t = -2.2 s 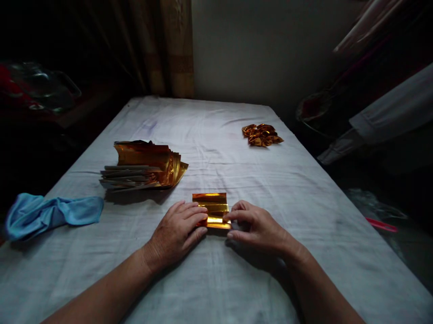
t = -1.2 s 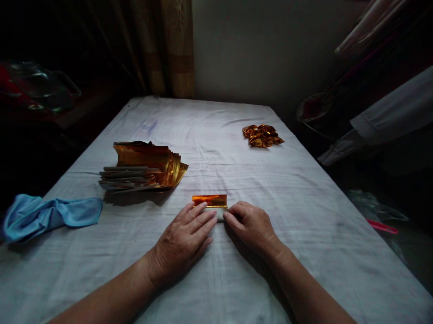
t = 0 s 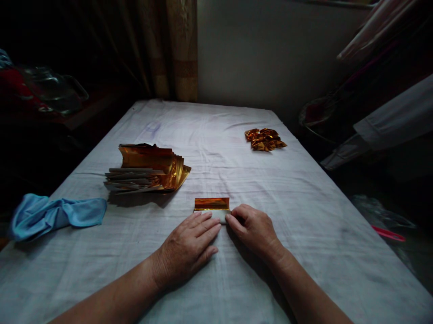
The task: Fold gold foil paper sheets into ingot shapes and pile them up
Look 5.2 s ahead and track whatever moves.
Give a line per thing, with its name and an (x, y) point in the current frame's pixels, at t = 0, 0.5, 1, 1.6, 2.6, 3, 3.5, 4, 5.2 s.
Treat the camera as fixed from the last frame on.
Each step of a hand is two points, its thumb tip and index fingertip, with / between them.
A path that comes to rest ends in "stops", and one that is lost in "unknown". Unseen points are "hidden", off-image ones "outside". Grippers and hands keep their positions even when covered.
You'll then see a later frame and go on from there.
gold foil paper sheet: (212, 210) (211, 217) (213, 223) (211, 224) (208, 225) (204, 218) (203, 217) (203, 214) (204, 214)
left hand: (214, 247)/(223, 228) (192, 208)/(189, 198) (196, 212)/(195, 214) (196, 210)/(197, 206) (196, 209)/(196, 195) (191, 205)/(189, 193) (191, 205)/(190, 194) (189, 206)/(190, 193) (191, 221)/(185, 224)
right hand: (229, 215)/(233, 225) (228, 216)/(230, 225) (231, 219)/(233, 225) (230, 217)/(227, 193) (228, 221)/(223, 196) (231, 223)/(226, 204) (218, 238)/(212, 222) (218, 233)/(212, 227) (219, 224)/(214, 225)

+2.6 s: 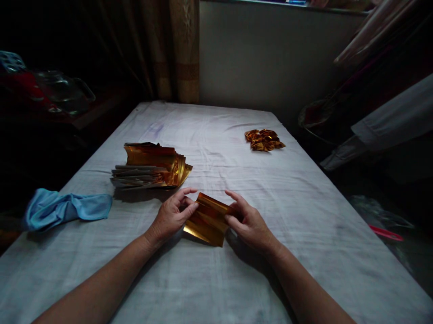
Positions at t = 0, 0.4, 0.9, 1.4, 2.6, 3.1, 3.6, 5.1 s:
gold foil paper sheet: (208, 220) (205, 213) (204, 212) (204, 209) (204, 209) (204, 210) (205, 215) (213, 211)
left hand: (197, 204)/(197, 192) (192, 200)/(191, 189) (192, 201)/(191, 190) (191, 202)/(191, 190) (192, 215)/(186, 219) (191, 209)/(189, 212) (190, 211)/(189, 194) (198, 217)/(201, 202)
right hand: (228, 217)/(222, 193) (230, 218)/(225, 199) (218, 232)/(212, 217) (218, 227)/(212, 222) (219, 219)/(214, 220) (220, 216)/(218, 219) (225, 209)/(227, 193) (231, 205)/(230, 194)

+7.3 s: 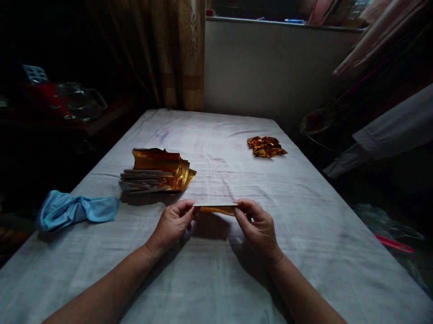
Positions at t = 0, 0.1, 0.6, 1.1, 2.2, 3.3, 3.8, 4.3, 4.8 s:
left hand: (202, 208)/(200, 210) (201, 208)/(200, 210) (193, 215)/(199, 209) (198, 222)/(205, 217) (199, 209)/(194, 215) (198, 209)/(193, 215) (199, 210)/(202, 211) (205, 212)/(202, 211) (200, 211)/(202, 211)
right hand: (236, 209)/(234, 206) (236, 209)/(234, 204) (231, 220)/(220, 211) (226, 222)/(217, 216) (227, 209)/(227, 214) (226, 209)/(228, 214) (225, 209)/(224, 208) (211, 210)/(224, 201) (228, 210)/(228, 209)

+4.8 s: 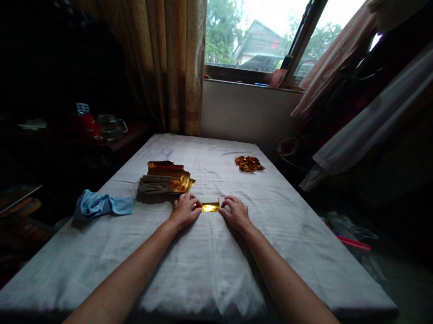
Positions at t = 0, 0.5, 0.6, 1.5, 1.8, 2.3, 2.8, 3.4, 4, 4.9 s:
left hand: (199, 209)/(200, 209) (205, 206)/(200, 208) (209, 206)/(201, 208) (194, 209)/(200, 204) (207, 224)/(209, 210) (204, 225)/(206, 211) (203, 226)/(203, 209) (207, 224)/(207, 210) (197, 215)/(198, 212) (203, 211)/(203, 208)
right hand: (221, 209)/(221, 208) (214, 208)/(211, 211) (214, 209)/(211, 210) (215, 209)/(212, 211) (213, 211)/(211, 204) (210, 225)/(212, 207) (201, 228)/(204, 209) (215, 231)/(214, 211) (214, 228)/(214, 212) (223, 209)/(220, 204)

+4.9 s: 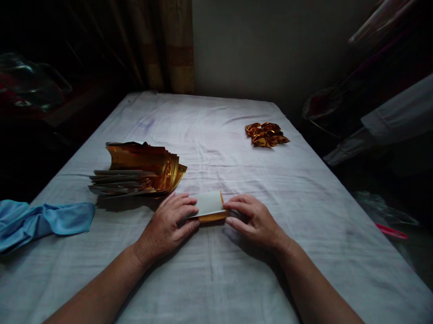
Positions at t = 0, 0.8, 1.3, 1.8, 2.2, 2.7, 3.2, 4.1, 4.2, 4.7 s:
gold foil paper sheet: (209, 207) (208, 209) (209, 203) (207, 224) (210, 220) (212, 217) (209, 216) (208, 217) stops
left hand: (196, 221)/(198, 214) (195, 219)/(196, 215) (191, 212)/(192, 213) (186, 208)/(185, 208) (183, 203)/(183, 191) (188, 209)/(193, 201) (188, 210)/(190, 193) (190, 207)/(191, 202) (192, 208)/(191, 203) (191, 206)/(187, 205)
right hand: (228, 217)/(222, 208) (227, 212)/(224, 212) (230, 204)/(229, 208) (229, 208)/(230, 209) (228, 205)/(229, 207) (231, 203)/(231, 205) (232, 205)/(231, 206) (226, 209)/(223, 201) (225, 208)/(223, 204) (222, 217)/(216, 202)

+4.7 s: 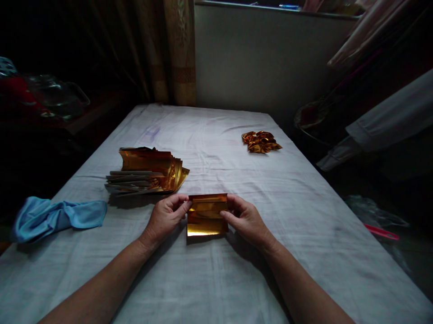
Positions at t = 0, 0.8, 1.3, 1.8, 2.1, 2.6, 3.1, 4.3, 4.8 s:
gold foil paper sheet: (207, 215) (213, 202) (210, 203) (207, 207) (206, 209) (204, 208) (205, 207) (207, 216) (204, 215)
left hand: (194, 202)/(190, 203) (193, 204)/(191, 187) (194, 214)/(197, 190) (190, 207)/(195, 203) (191, 205)/(192, 209) (190, 207)/(193, 209) (185, 213)/(197, 210) (195, 206)/(196, 205) (194, 207)/(194, 206)
right hand: (221, 213)/(216, 200) (237, 204)/(229, 202) (231, 208)/(223, 211) (227, 221)/(215, 217) (222, 212)/(217, 210) (219, 208)/(216, 209) (226, 208)/(215, 207) (227, 205)/(219, 206) (224, 205)/(219, 197)

